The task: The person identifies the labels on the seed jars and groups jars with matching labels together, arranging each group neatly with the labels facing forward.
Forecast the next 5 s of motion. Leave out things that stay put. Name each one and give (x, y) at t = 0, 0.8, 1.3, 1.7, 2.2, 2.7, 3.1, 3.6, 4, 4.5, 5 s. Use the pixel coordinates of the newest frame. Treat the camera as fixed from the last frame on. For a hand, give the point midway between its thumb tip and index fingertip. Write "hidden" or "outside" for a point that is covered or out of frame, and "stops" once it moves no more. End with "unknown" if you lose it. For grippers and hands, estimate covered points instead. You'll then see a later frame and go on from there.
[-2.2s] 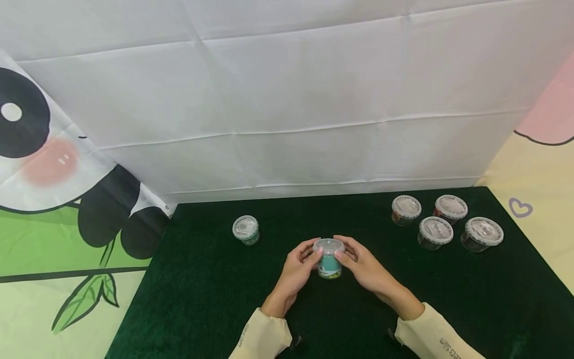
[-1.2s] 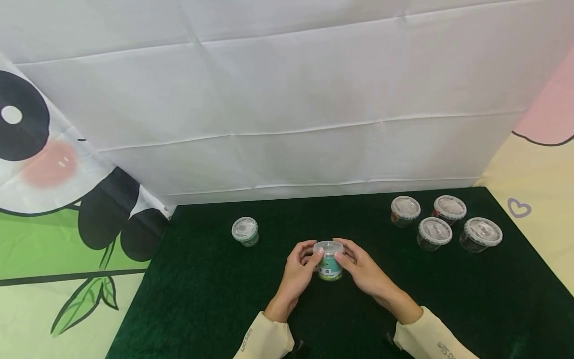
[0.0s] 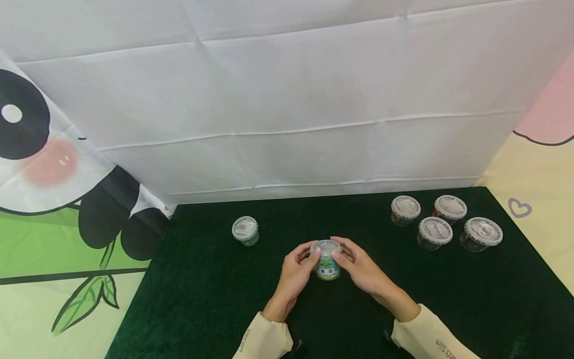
seed jar with teal label: (326, 259) (321, 255) (315, 250) (309, 247) (300, 239) (294, 234) (289, 234) (285, 234) (284, 233) (280, 232) (277, 231)
left hand: (310, 244) (305, 240) (298, 236) (293, 234) (284, 227) (278, 225) (274, 226) (271, 227) stops
right hand: (325, 245) (319, 241) (312, 236) (307, 233) (298, 228) (291, 226) (285, 226) (282, 227) (279, 228) (274, 227) (271, 225)

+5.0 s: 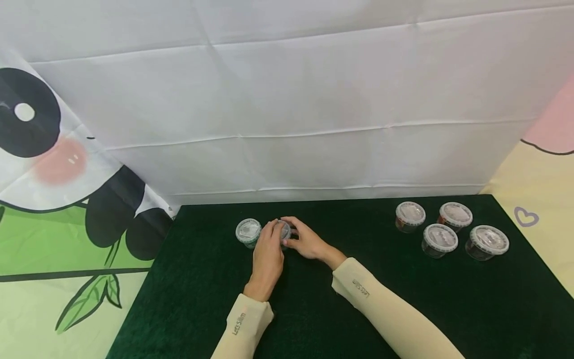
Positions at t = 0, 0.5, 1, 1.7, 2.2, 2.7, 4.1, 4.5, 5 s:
left hand: (274, 233) (277, 228) (298, 226) (323, 235) (337, 239) (350, 244) (380, 249) (390, 251) (399, 253)
right hand: (275, 228) (285, 226) (312, 227) (342, 231) (362, 237) (378, 241) (429, 244) (444, 245) (453, 248)

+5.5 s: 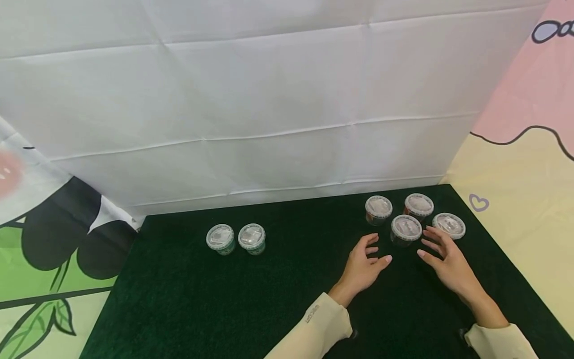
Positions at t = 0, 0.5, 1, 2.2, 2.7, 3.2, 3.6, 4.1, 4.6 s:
seed jar with purple label: (405, 230) (405, 230) (405, 230) (404, 231) (397, 238) (378, 246) (363, 252) (342, 255) (332, 260)
left hand: (375, 243) (380, 242) (388, 240) (386, 234) (379, 238) (364, 242) (351, 249) (330, 249) (321, 253)
right hand: (412, 238) (409, 237) (408, 234) (402, 231) (395, 237) (377, 243) (362, 248) (343, 248) (332, 250)

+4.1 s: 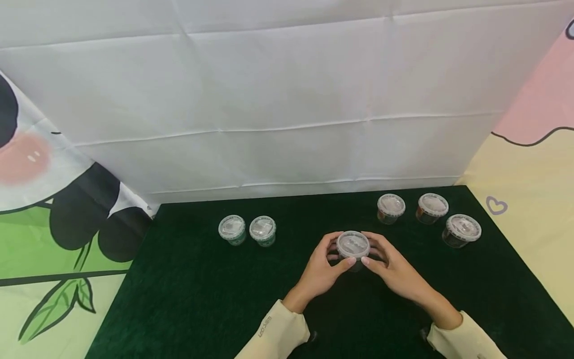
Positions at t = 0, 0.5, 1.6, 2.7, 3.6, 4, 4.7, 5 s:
seed jar with purple label: (352, 250) (343, 255) (327, 259) (323, 257) stops
left hand: (341, 244) (331, 248) (313, 247) (307, 244) stops
right hand: (354, 244) (342, 246) (326, 246) (322, 244) stops

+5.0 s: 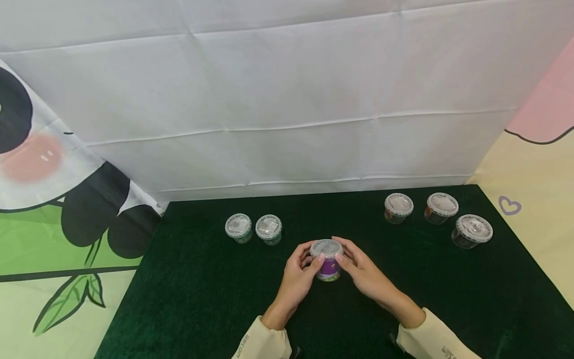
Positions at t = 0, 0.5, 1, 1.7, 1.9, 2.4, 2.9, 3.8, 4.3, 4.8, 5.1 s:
seed jar with purple label: (327, 259) (326, 260) (327, 260) (327, 259) (328, 259) (326, 260) (326, 259) (325, 258) (325, 251) (323, 238) (322, 232)
left hand: (312, 246) (312, 248) (309, 246) (308, 245) (310, 246) (311, 249) (310, 248) (309, 247) (309, 240) (307, 229) (306, 224)
right hand: (326, 245) (325, 247) (326, 244) (325, 245) (324, 245) (323, 246) (325, 245) (324, 244) (323, 239) (321, 228) (320, 224)

